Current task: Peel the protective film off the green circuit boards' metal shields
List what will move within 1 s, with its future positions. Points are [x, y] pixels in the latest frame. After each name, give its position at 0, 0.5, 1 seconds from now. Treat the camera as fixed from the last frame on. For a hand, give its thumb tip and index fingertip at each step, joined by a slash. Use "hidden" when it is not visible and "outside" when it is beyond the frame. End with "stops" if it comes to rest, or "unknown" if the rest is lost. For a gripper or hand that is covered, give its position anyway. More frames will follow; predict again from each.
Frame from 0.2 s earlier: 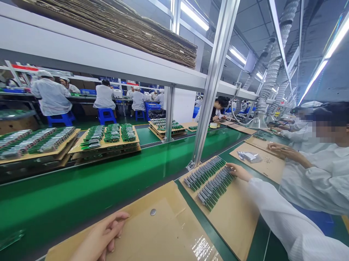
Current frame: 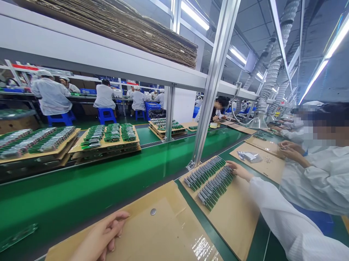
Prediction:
green circuit board: [18, 237] [18, 237] [65, 219]
left hand: [125, 220]/[127, 214] [128, 221]/[130, 219] [80, 206]/[78, 201]
right hand: [226, 167]/[224, 164] [226, 165]/[226, 165] [210, 180]/[209, 181]

